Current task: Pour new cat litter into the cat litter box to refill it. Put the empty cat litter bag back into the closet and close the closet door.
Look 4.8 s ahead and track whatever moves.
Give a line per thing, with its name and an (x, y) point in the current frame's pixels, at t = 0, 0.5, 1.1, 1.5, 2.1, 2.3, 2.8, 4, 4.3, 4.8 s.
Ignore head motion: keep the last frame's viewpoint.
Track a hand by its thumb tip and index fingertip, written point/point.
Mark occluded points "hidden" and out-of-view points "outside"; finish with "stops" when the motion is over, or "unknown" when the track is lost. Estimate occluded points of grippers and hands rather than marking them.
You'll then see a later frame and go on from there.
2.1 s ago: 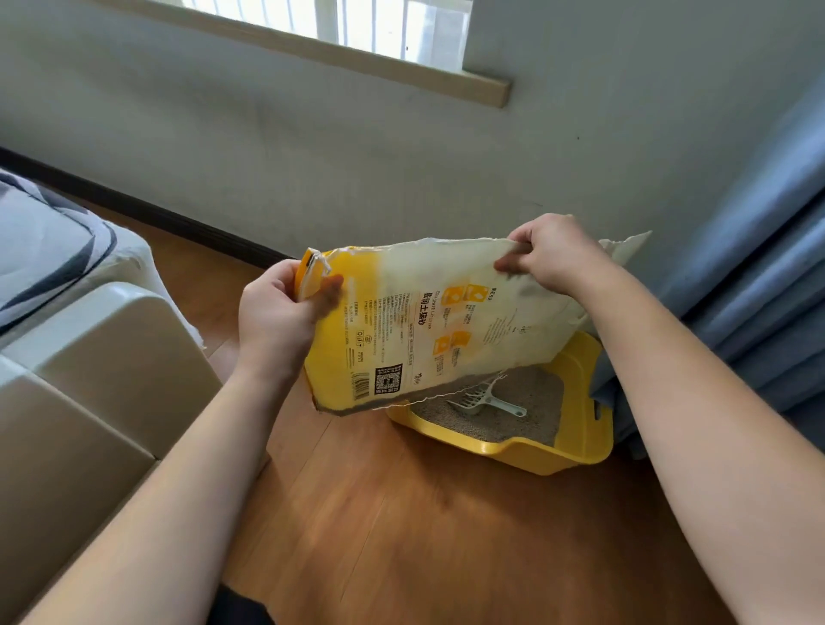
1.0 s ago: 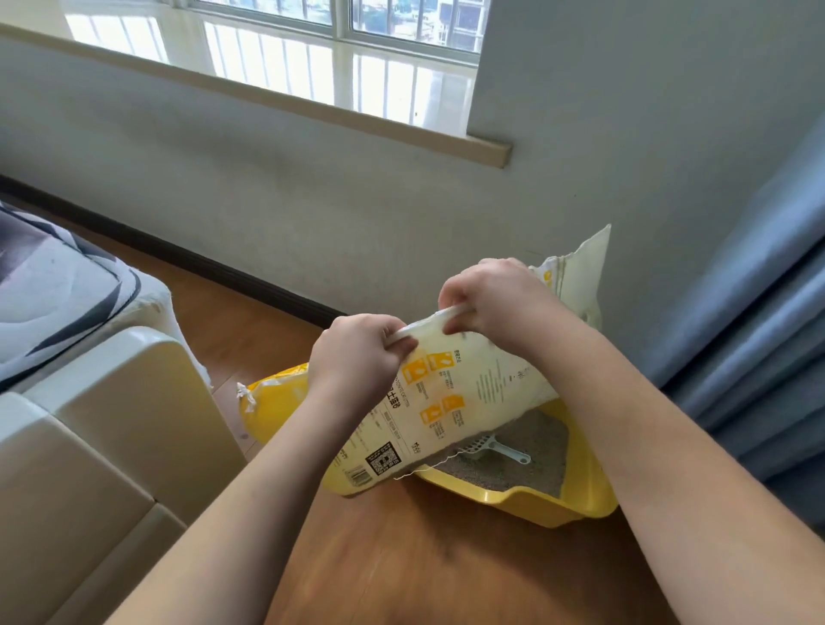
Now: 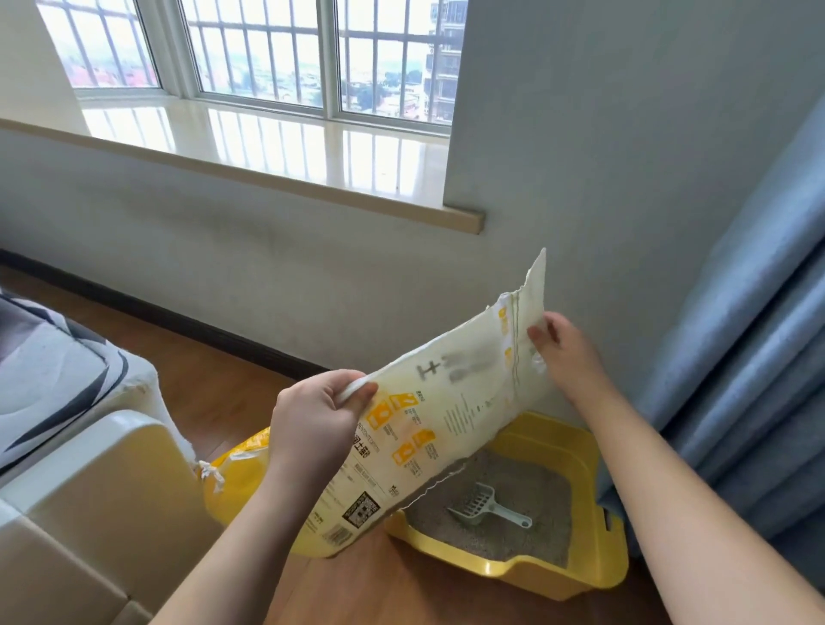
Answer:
white and yellow cat litter bag: (406, 419) (419, 416) (420, 398) (428, 426) (414, 450) (409, 447) (404, 377) hidden hidden hidden
left hand: (368, 379)/(376, 384) (358, 404)/(352, 422) (350, 380)/(344, 391) (389, 325)/(356, 246) (383, 324)/(397, 327) (378, 342)/(394, 337) (349, 289)/(360, 282) unknown
right hand: (530, 325)/(522, 323) (539, 292)/(533, 309) (499, 257)/(498, 274) (459, 284)/(464, 297) (433, 330)/(440, 318) (478, 369)/(476, 349) (492, 323)/(503, 334) unknown

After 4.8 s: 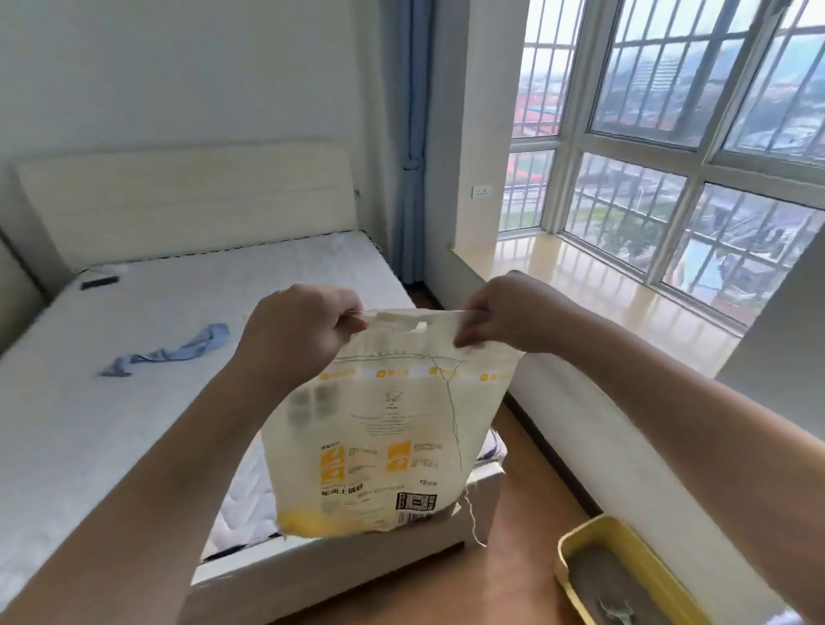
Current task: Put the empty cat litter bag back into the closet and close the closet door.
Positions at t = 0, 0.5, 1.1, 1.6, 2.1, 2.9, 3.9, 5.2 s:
white and yellow cat litter bag: (384, 423) (66, 513) outside outside outside outside outside outside
left hand: (359, 319)/(355, 321) outside outside unknown
right hand: (450, 342)/(473, 338) (13, 400)/(75, 383) outside outside outside outside outside outside

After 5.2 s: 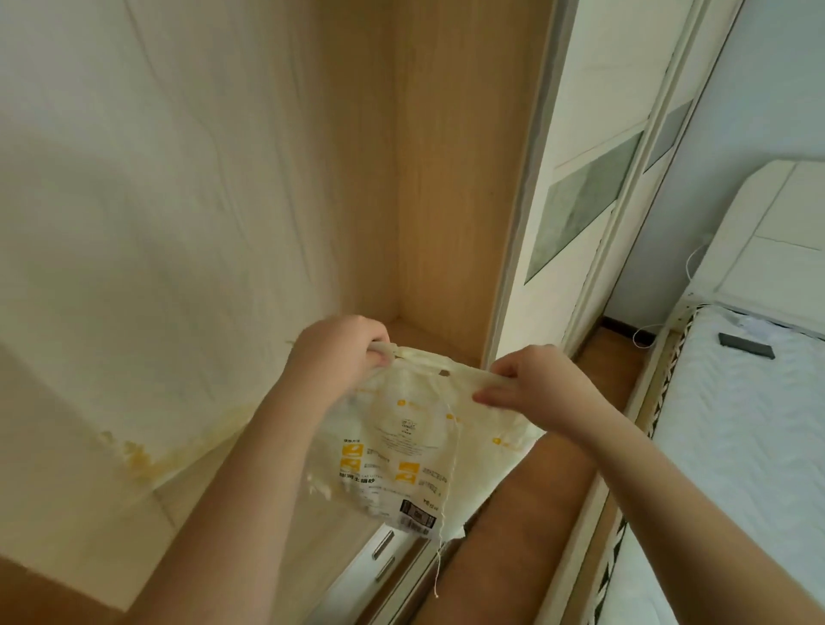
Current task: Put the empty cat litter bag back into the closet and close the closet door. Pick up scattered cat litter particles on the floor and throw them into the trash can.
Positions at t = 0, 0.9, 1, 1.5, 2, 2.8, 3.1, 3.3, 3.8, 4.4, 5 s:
white and yellow cat litter bag: (410, 441) (372, 392) (365, 394) (360, 399) (357, 382) (357, 382) (357, 382) (357, 382) (357, 382) hidden hidden
left hand: (379, 352)/(384, 354) (348, 310)/(349, 307) (341, 312)/(342, 309) (331, 321)/(342, 322) (349, 332)/(354, 309) (412, 370)/(406, 360) (457, 398)/(455, 387) (500, 417)/(504, 403) (714, 579)/(718, 552) outside unknown
right hand: (473, 389)/(492, 400) (408, 331)/(413, 338) (400, 337)/(403, 343) (389, 338)/(388, 346) (393, 337)/(393, 317) (436, 379)/(442, 364) (488, 426)/(496, 410) (540, 458)/(548, 456) outside outside unknown

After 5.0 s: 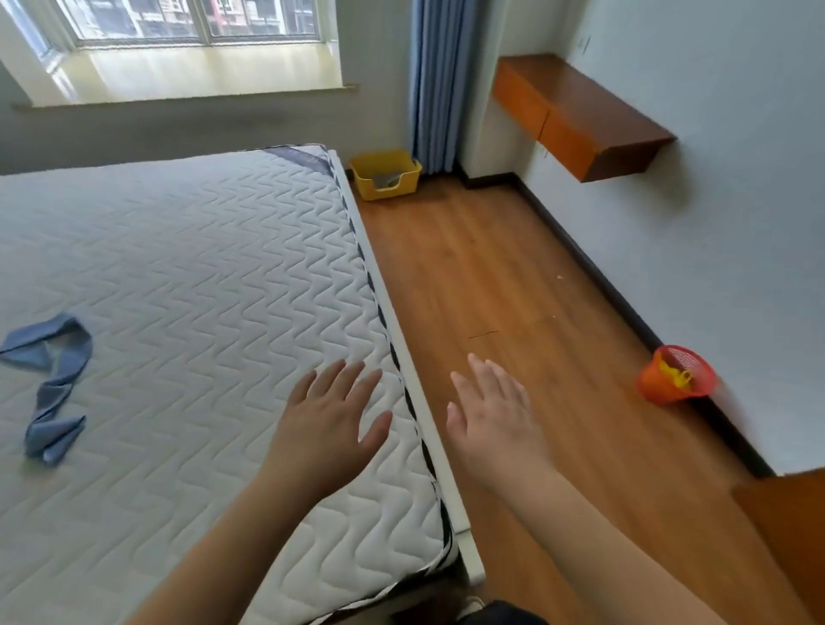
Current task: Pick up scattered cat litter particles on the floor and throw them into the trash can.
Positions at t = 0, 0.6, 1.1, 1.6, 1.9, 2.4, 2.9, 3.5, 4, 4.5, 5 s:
left hand: (388, 410)/(377, 371) (560, 357)/(543, 328) (665, 282)/(629, 265) (659, 249)/(628, 233) (595, 210)/(571, 202) (543, 118)/(524, 120) (523, 83)/(508, 90) (490, 63)/(478, 72) (447, 37)/(439, 46) (445, 33)/(438, 41) (450, 26)/(445, 27)
right hand: (454, 396)/(454, 363) (609, 351)/(607, 327) (696, 281)/(680, 265) (683, 244)/(665, 232) (628, 194)/(611, 185) (549, 127)/(539, 126) (535, 85)/(525, 93) (506, 58)/(499, 59) (471, 42)/(468, 50) stops

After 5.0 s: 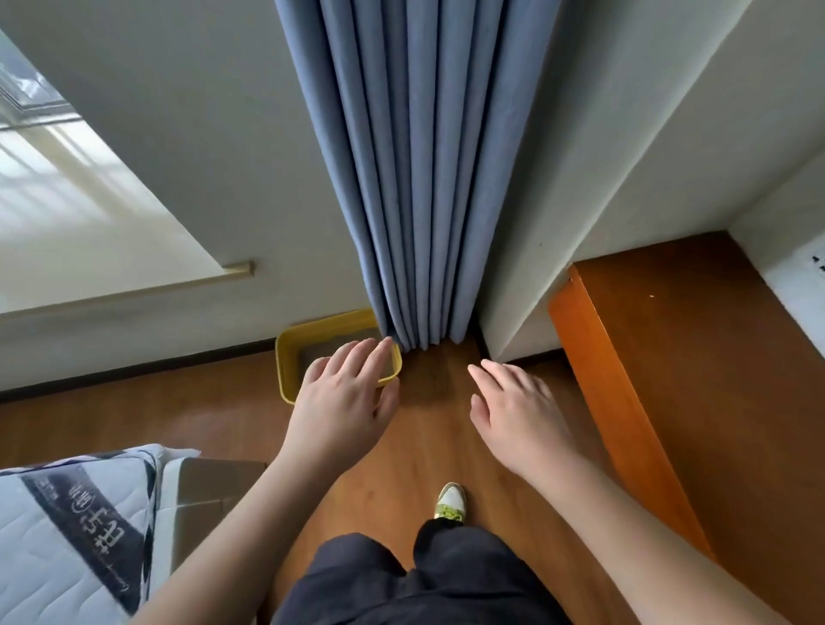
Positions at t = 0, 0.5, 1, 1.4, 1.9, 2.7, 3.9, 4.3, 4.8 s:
left hand: (393, 379)/(385, 342) (385, 313)/(381, 293) (405, 344)/(400, 319) (422, 376)/(420, 357) (416, 397)/(416, 376) (410, 413)/(409, 393) (386, 408)/(399, 411) (384, 410)/(396, 412) (373, 415)/(386, 416)
right hand: (476, 396)/(473, 364) (440, 351)/(445, 342) (427, 354)/(430, 335) (430, 375)/(434, 359) (424, 389)/(426, 373) (428, 408)/(425, 400) (401, 407)/(401, 409) (404, 403)/(402, 404) (408, 413)/(408, 411)

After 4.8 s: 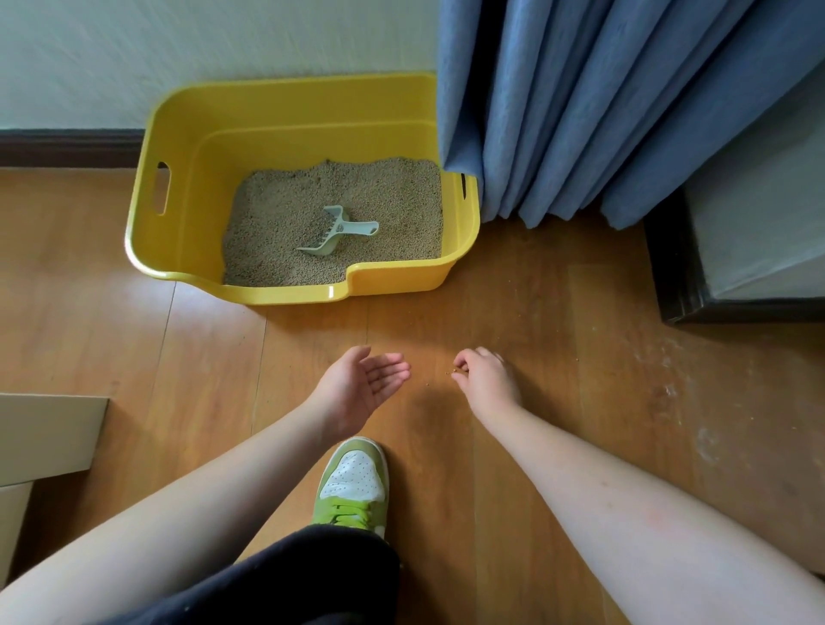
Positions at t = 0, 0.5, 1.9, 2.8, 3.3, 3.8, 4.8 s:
small bunch of cat litter particles: (374, 384) (382, 391) (398, 379) (445, 338) (435, 322) (423, 324) (424, 353)
left hand: (370, 353)/(403, 363) (385, 359)/(416, 374) (396, 356)/(422, 365) (446, 306)/(482, 323) (430, 295)/(469, 311) (415, 302)/(454, 312) (413, 334)/(455, 339)
right hand: (455, 367)/(456, 362) (431, 357)/(428, 359) (412, 354)/(409, 358) (518, 290)/(525, 276) (521, 281)/(518, 284) (515, 275)/(515, 274) (521, 301)/(519, 295)

